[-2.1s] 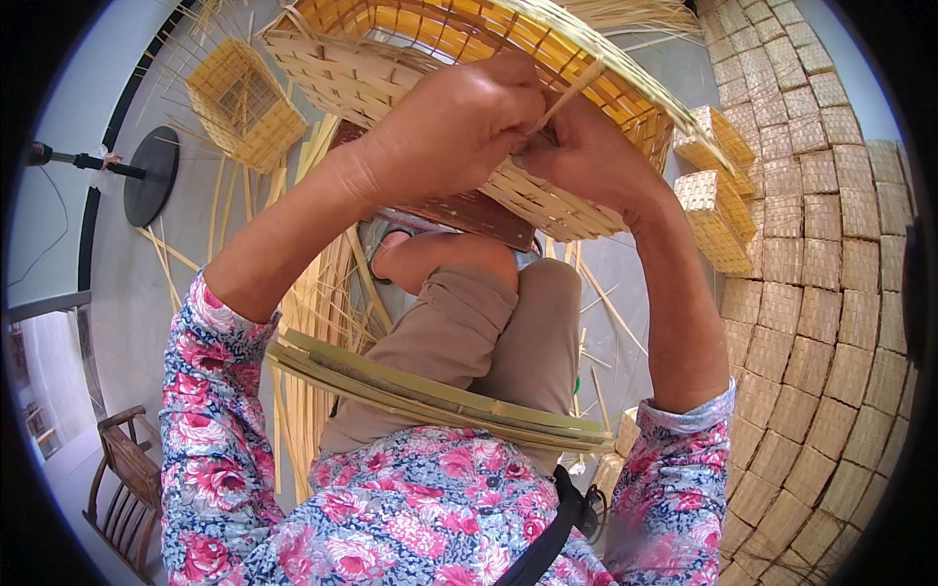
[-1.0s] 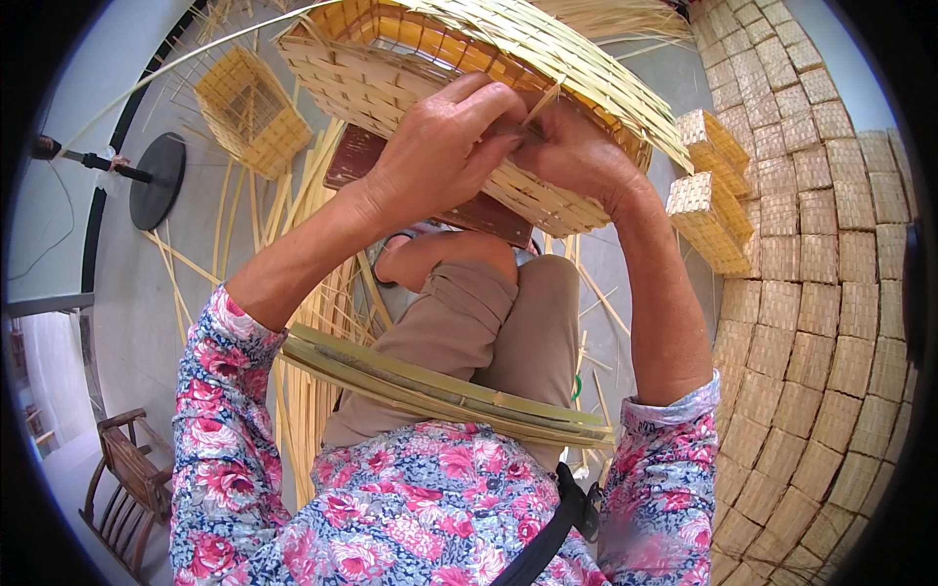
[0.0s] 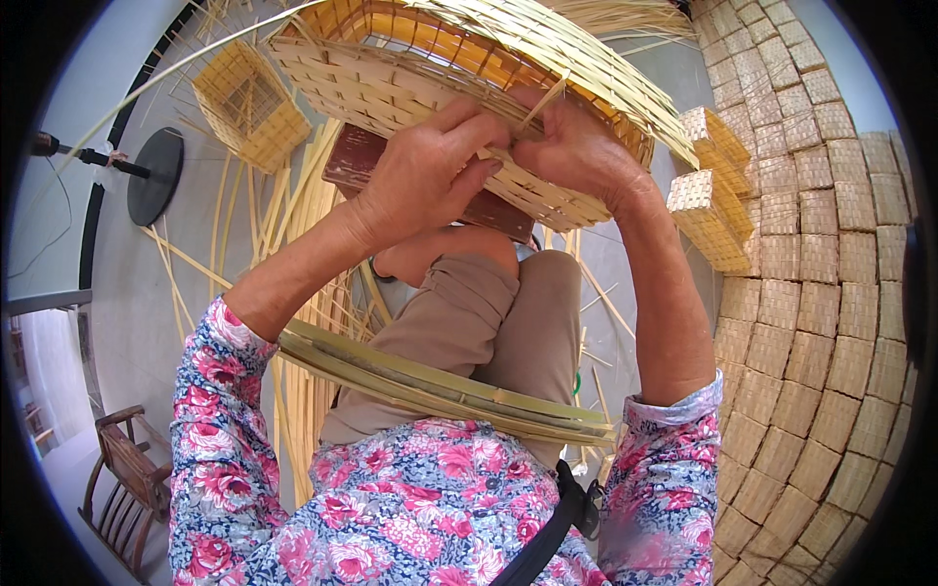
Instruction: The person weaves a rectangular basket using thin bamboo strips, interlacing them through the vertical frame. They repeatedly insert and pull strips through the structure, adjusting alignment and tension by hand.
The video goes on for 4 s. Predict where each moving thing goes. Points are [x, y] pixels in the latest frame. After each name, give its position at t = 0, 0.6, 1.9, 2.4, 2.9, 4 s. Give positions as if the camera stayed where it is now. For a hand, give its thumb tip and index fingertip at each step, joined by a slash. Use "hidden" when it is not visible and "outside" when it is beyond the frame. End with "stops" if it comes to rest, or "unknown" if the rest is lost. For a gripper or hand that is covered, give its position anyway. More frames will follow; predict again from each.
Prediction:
woven bamboo basket with green lid: [469, 95] [467, 103] [419, 83] [438, 86] [414, 106] [414, 106]
left hand: [482, 162]/[499, 143] [499, 251]/[502, 239] [412, 225]/[419, 206] [371, 126]/[381, 113] [381, 33]/[387, 20] [289, 224]/[310, 232]
right hand: [515, 144]/[495, 111] [516, 146]/[498, 108] [487, 75]/[488, 43] [401, 44]/[400, 32] [411, 15]/[400, 13] [324, 186]/[337, 184]

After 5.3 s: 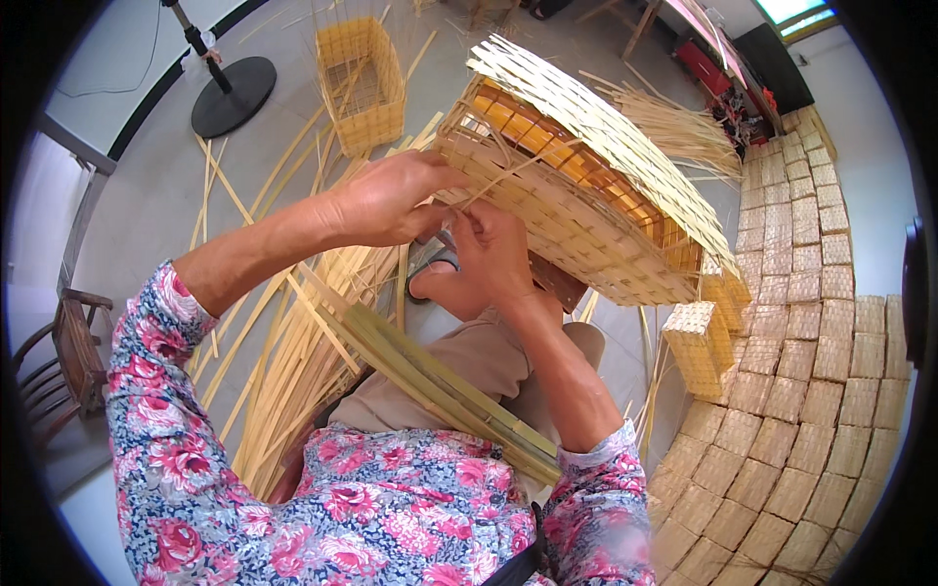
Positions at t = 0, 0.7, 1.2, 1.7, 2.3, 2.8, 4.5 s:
woven bamboo basket with green lid: [579, 183] [592, 169] [584, 163] [582, 165] [576, 166] [577, 172] [575, 190]
left hand: [448, 201]/[463, 186] [521, 205]/[521, 201] [534, 174]/[536, 157] [530, 175]/[531, 159] [528, 178]/[528, 166] [532, 182]/[536, 169] [562, 147]/[552, 135]
right hand: [454, 216]/[458, 228] [544, 191]/[536, 175] [531, 183]/[518, 169] [539, 189]/[521, 172] [537, 196]/[523, 176] [533, 211]/[524, 176] [528, 209]/[523, 170]

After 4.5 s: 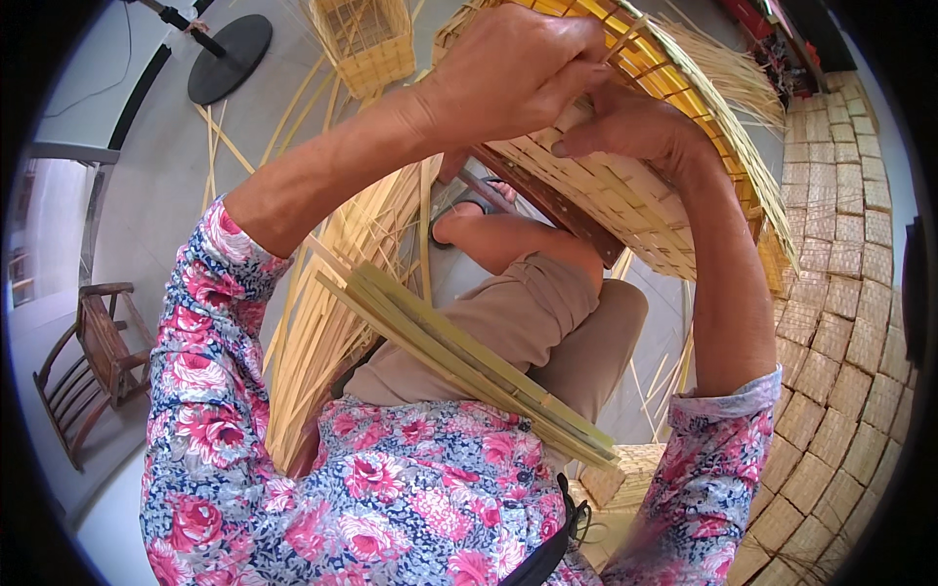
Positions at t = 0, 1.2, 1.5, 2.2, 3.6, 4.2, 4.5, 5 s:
woven bamboo basket with green lid: [616, 132] [633, 117] [635, 117] [607, 91] [604, 121] [597, 129] stops
left hand: [599, 80]/[586, 66] [560, 33]/[545, 21] [564, 17]/outside [507, 111]/[496, 110] [558, 197]/[550, 195] [557, 188]/[554, 180] [562, 191]/[556, 189] [560, 184]/[559, 181]
right hand: [561, 151]/[555, 106] [710, 187]/[715, 166] [746, 175]/[750, 159] [721, 154]/[722, 142] [654, 155]/[665, 164] [666, 145]/[674, 152] [669, 142]/[676, 152] [668, 133]/[679, 143]

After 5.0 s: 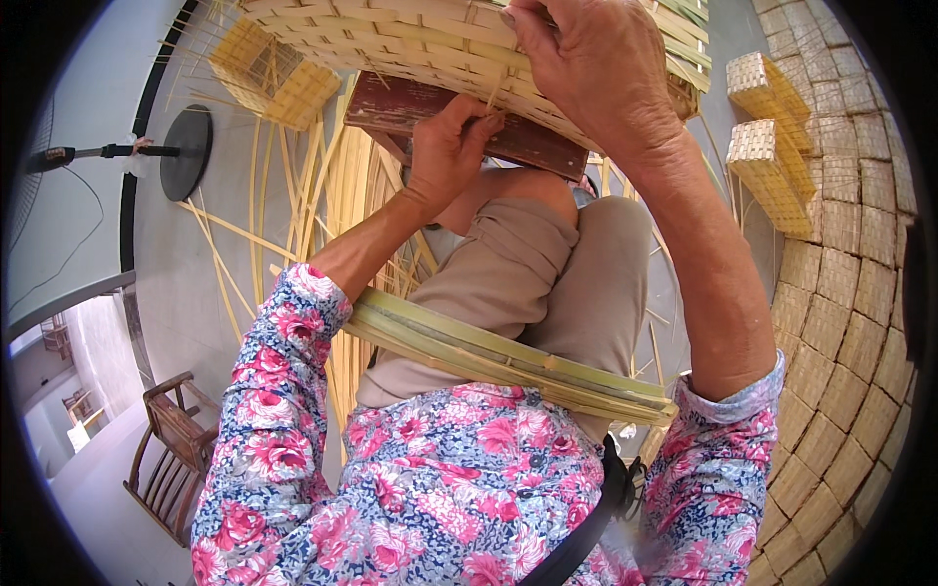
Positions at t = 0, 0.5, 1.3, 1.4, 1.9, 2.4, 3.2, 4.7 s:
woven bamboo basket with green lid: [476, 51] [483, 48] [494, 36] [491, 30] [504, 16] [505, 23] [512, 32] [499, 31]
left hand: [494, 121]/[492, 118] [505, 114]/[494, 112] [471, 116]/[460, 107] [407, 101]/[390, 91] [409, 78]/[400, 75] [389, 89]/[383, 87] [385, 91]/[382, 93] [411, 87]/[395, 108]
right hand: [524, 2]/[546, 6] [524, 6]/[540, 4] [524, 13]/[541, 15] [517, 5]/[529, 1] outside [384, 5]/outside [374, 3]/outside outside

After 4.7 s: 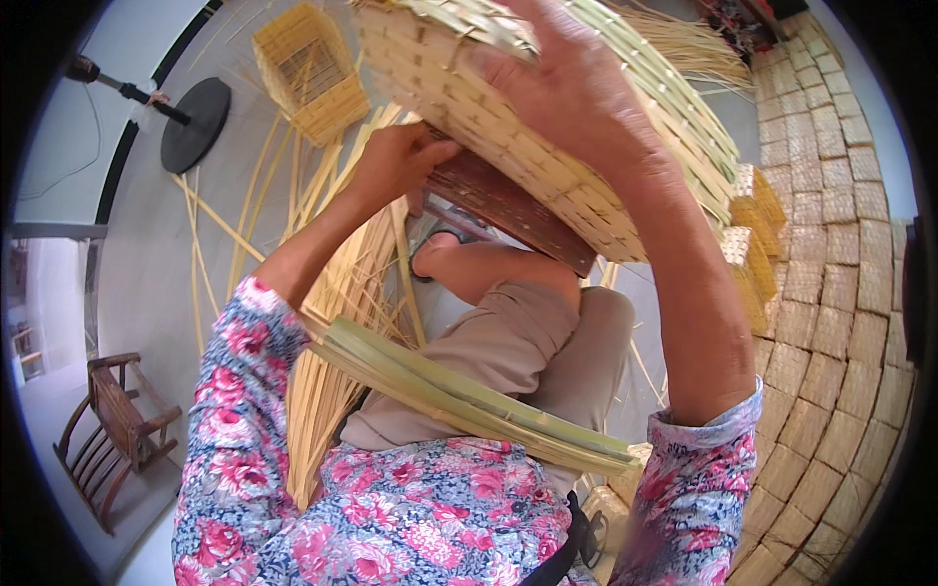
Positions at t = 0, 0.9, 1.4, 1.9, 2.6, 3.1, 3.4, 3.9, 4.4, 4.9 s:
woven bamboo basket with green lid: [542, 117] [569, 86] [618, 129] [625, 148] [699, 362] [639, 568] [639, 568] hidden hidden hidden
bundle of green bamboo strips: [469, 407] [507, 411] [508, 401] [516, 409] [514, 406] [511, 383] [500, 384] [519, 406] [507, 444] [552, 438]
left hand: [451, 147]/[429, 162] [397, 422]/[441, 375] [406, 402]/[436, 359] [417, 418]/[432, 361] [426, 416]/[429, 356] [412, 378]/[437, 331] [396, 385]/[429, 340] [437, 403]/[459, 386] [451, 422]/[465, 413] [507, 413]/[528, 392]
right hand: [499, 41]/outside [684, 151]/[689, 157] [708, 191]/[690, 195] [735, 186]/[715, 201] [795, 366]/[785, 359] outside [634, 538]/[630, 544] [690, 413]/[689, 408] [700, 345]/[707, 339] [721, 276]/[737, 273]

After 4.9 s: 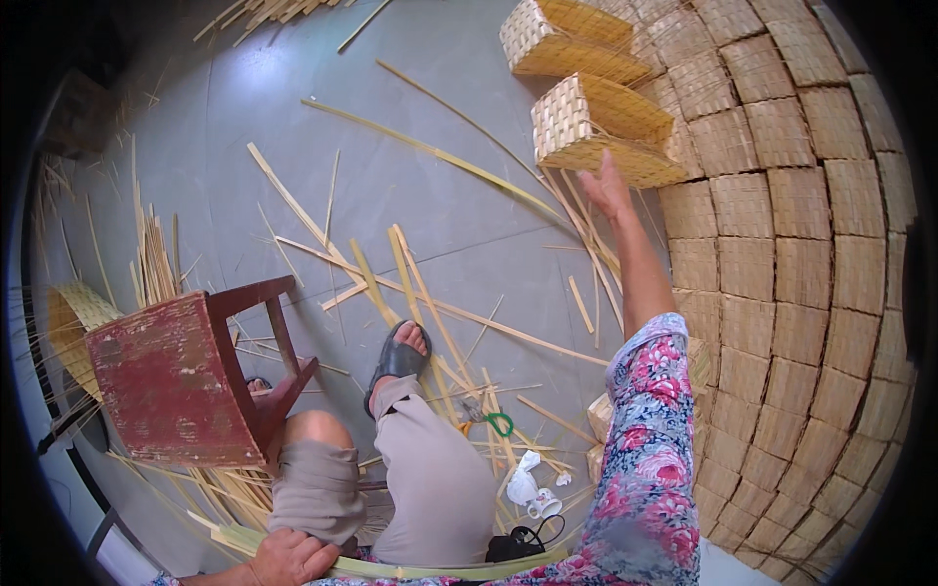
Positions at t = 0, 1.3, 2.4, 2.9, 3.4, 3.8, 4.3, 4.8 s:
open yellow basket with upright stakes: [608, 132] [544, 166] [116, 456] outside stops
bundle of green bamboo strips: [388, 568] [383, 585] outside outside outside outside stops
single green bamboo strip: hidden hidden hidden hidden hidden outside outside [256, 585]
left hand: [329, 569]/[335, 547] outside/[338, 582] outside outside outside outside outside [173, 575]/[168, 570]
right hand: [578, 172]/[602, 148] [598, 189]/[602, 174] [181, 281]/[150, 291] [407, 544]/[376, 528] outside/[398, 582] [418, 584]/[394, 583] [455, 581]/outside [456, 572]/[446, 568]

